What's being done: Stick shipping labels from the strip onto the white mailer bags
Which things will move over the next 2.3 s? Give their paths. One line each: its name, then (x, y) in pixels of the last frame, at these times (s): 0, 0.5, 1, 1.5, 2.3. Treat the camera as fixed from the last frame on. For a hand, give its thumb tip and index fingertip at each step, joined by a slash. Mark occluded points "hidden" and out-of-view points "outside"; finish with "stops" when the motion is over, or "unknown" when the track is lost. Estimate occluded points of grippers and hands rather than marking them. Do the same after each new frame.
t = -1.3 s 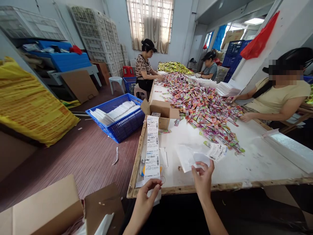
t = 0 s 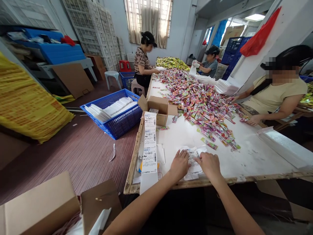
printed shipping label: (194, 161) (198, 160) (197, 160) (193, 158) (185, 162)
left hand: (191, 164)/(190, 154) (204, 164)/(198, 150) (203, 177)/(206, 161) (193, 181)/(198, 173) (182, 169)/(171, 151)
right hand: (196, 157)/(199, 159) (205, 154)/(202, 150) (206, 156)/(203, 151) (204, 155)/(207, 150) (203, 159)/(203, 161)

